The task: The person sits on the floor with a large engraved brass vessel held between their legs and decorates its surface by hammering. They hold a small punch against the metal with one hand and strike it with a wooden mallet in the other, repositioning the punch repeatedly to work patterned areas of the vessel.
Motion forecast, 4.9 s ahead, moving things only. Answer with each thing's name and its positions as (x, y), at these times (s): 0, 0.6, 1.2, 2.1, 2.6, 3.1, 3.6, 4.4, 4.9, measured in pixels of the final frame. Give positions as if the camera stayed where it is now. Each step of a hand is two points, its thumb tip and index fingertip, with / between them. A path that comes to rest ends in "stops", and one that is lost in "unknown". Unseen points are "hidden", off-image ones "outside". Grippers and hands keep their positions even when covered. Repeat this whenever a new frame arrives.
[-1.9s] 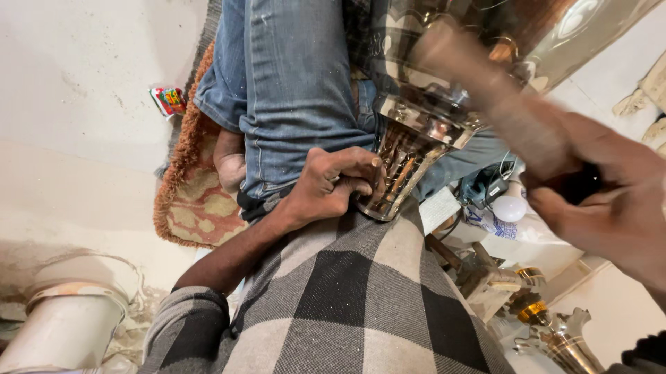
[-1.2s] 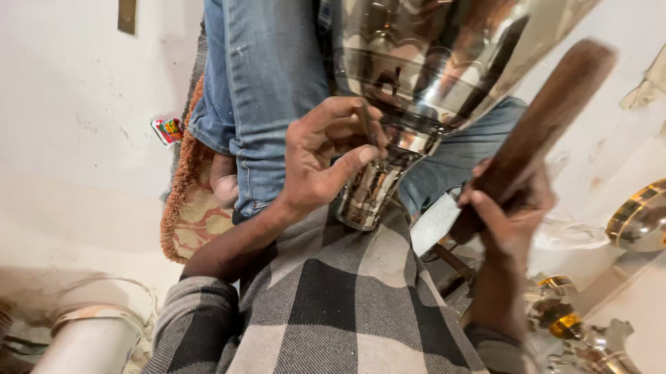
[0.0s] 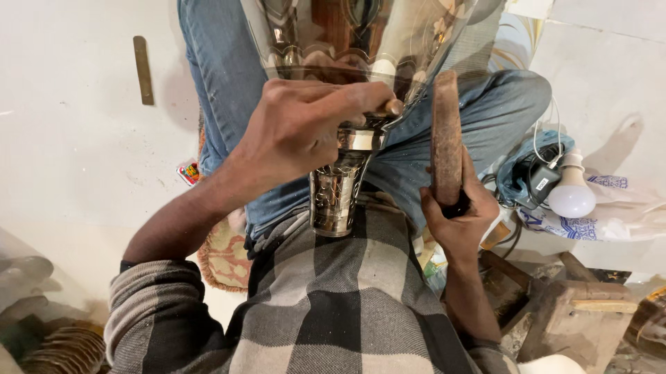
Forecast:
wooden mallet: (447, 145) (548, 137) (492, 153) (532, 139) (464, 133) (479, 128) (473, 121) (458, 119) (464, 118)
small metal punch: (391, 107) (407, 110) (391, 118) (399, 107) (379, 99) (365, 89) (387, 104) (365, 102) (358, 100)
left hand: (339, 102)/(386, 90) (369, 99)/(402, 94) (359, 110)/(381, 105) (364, 94)/(396, 86) (340, 109)/(369, 87) (342, 91)/(362, 79) (347, 93)/(381, 82) (339, 93)/(357, 87) (333, 97)/(366, 82)
right hand: (424, 189)/(459, 146) (503, 182)/(517, 161) (508, 192)/(515, 156) (502, 180)/(521, 158) (506, 192)/(516, 138) (499, 188)/(519, 131) (518, 180)/(548, 139) (523, 178)/(509, 122) (531, 166)/(544, 135)

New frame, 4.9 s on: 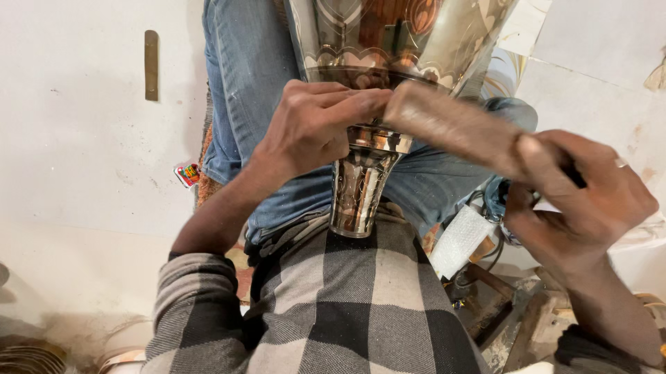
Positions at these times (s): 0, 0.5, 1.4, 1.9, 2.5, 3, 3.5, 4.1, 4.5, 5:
wooden mallet: (468, 133) (473, 122) (523, 111) (458, 124) (536, 97) (459, 89) (484, 106) (469, 96) (449, 91) (466, 94)
small metal punch: (374, 109) (368, 107) (384, 107) (384, 106) (384, 104) (362, 104) (373, 107) (371, 102) stops
left hand: (349, 105)/(385, 92) (343, 109)/(367, 89) (348, 98)/(380, 88) (340, 110)/(364, 93) (361, 102)/(379, 90) (349, 99)/(363, 81) (351, 103)/(371, 91) (360, 85)/(380, 82) (346, 99)/(362, 88) (350, 89)/(372, 82)
right hand: (527, 180)/(544, 150) (523, 189)/(510, 120) (527, 169)/(540, 117) (532, 202)/(519, 131) (533, 162)/(545, 99) (549, 175)/(505, 86) (541, 190)/(510, 106) (549, 169)/(534, 91) (554, 161)/(493, 85) (553, 172)/(521, 77)

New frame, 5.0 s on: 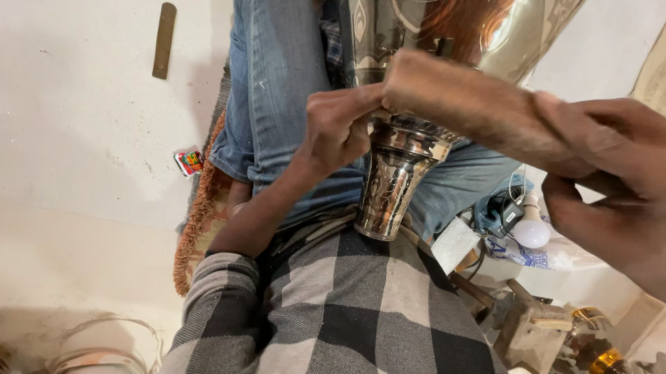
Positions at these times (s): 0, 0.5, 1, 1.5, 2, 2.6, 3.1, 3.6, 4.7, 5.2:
wooden mallet: (489, 112) (479, 100) (466, 107) (500, 108) (474, 98) (480, 105) (475, 160) (439, 162) (496, 175) (484, 173)
small metal punch: (387, 107) (386, 106) (387, 108) (389, 110) (379, 106) (370, 107) (409, 46) (491, 93) (485, 117) (479, 127)
left hand: (372, 94)/(396, 90) (378, 96)/(396, 95) (366, 112)/(380, 106) (369, 96)/(397, 95) (353, 105)/(374, 93) (357, 95)/(372, 92) (410, 72)/(425, 39) (454, 95)/(508, 76) (464, 104)/(501, 103) (461, 109)/(494, 120)
right hand: (559, 193)/(548, 103) (565, 183)/(540, 95) (563, 195)/(512, 118) (551, 186)/(549, 98) (567, 181)/(523, 83) (577, 178)/(533, 114) (445, 176)/(458, 152) (408, 190)/(419, 178) (441, 210)/(467, 186) (437, 209)/(464, 182)

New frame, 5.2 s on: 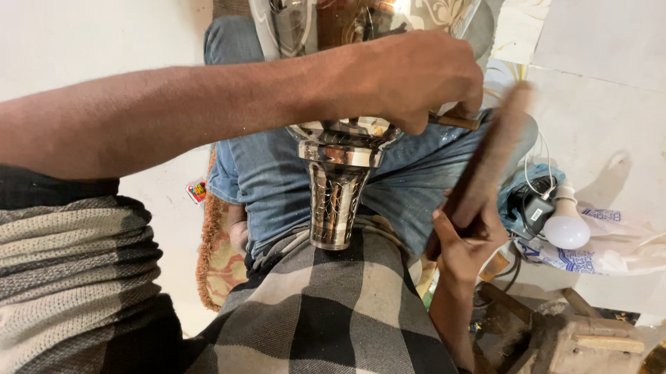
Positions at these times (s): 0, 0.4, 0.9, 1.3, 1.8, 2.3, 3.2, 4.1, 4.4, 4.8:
wooden mallet: (484, 168) (497, 173) (483, 169) (497, 166) (485, 174) (516, 185) (518, 204) (478, 197) (520, 235) (523, 265)
small metal punch: (454, 122) (453, 124) (449, 134) (451, 135) (447, 142) (440, 142) (428, 144) (420, 148) (419, 151) (409, 154)
left hand: (431, 107)/(470, 111) (429, 112)/(458, 120) (424, 115)/(450, 124) (425, 121)/(459, 125) (416, 120)/(450, 134) (411, 120)/(439, 135) (407, 118)/(426, 132) (395, 117)/(418, 132) (394, 114)/(417, 137) (384, 122)/(407, 145)
right hand: (438, 213)/(463, 181) (434, 212)/(462, 185) (426, 210)/(463, 179) (433, 207)/(481, 177) (432, 208)/(463, 196) (438, 204)/(458, 200) (434, 206)/(473, 197) (443, 220)/(479, 206) (452, 224)/(480, 214) (465, 232)/(489, 229)

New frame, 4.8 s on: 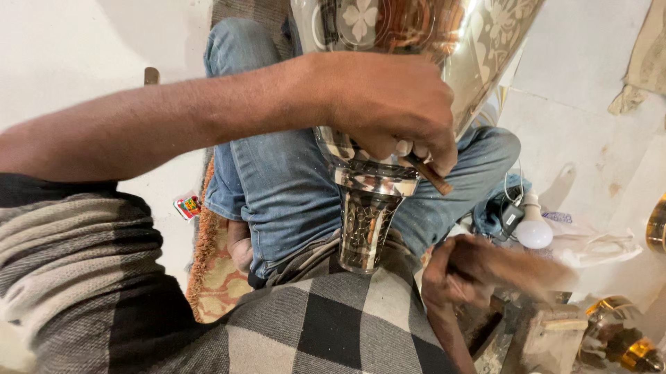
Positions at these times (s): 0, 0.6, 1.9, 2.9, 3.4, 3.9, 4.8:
wooden mallet: (505, 266) (485, 120) (412, 86) (518, 164) (621, 197) (524, 136) (515, 146)
small metal punch: (429, 175) (353, 108) (359, 135) (427, 136) (433, 137) (410, 128) (433, 124)
left hand: (404, 142)/(427, 165) (361, 121)/(355, 94) (366, 121)/(373, 107) (394, 133)/(441, 122) (387, 127)/(441, 127) (376, 137)/(417, 106) (379, 123)/(438, 105)
right hand: (453, 236)/(476, 234) (474, 180)/(515, 134) (526, 104)/(417, 48) (543, 219)/(561, 167) (544, 213)/(577, 211) (582, 192)/(597, 137) (514, 204)/(541, 150)

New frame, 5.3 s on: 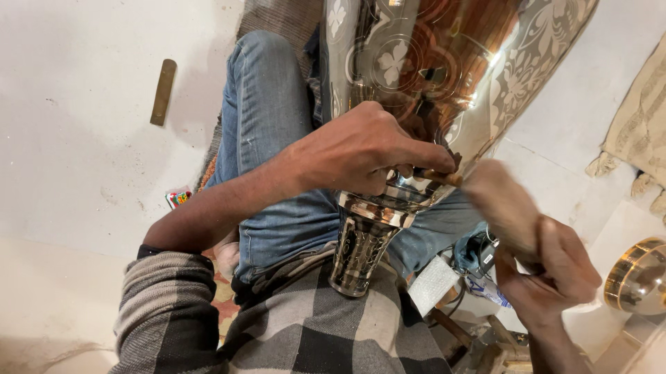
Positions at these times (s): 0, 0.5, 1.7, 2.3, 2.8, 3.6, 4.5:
wooden mallet: (507, 213) (545, 198) (440, 130) (437, 121) (532, 117) (422, 189) (468, 217)
small metal punch: (437, 177) (436, 167) (369, 163) (379, 162) (387, 142) (429, 171) (419, 185)
left hand: (391, 160)/(450, 160) (384, 158)/(437, 152) (374, 158)/(377, 148) (374, 164)/(377, 151) (396, 162)/(394, 129) (383, 184)/(429, 160) (378, 176)/(401, 177)
right hand: (512, 242)/(541, 217) (526, 238)/(543, 210) (544, 159)/(464, 95) (561, 175)/(476, 105) (498, 179)/(516, 144) (407, 230)/(439, 201) (431, 252)/(451, 239)

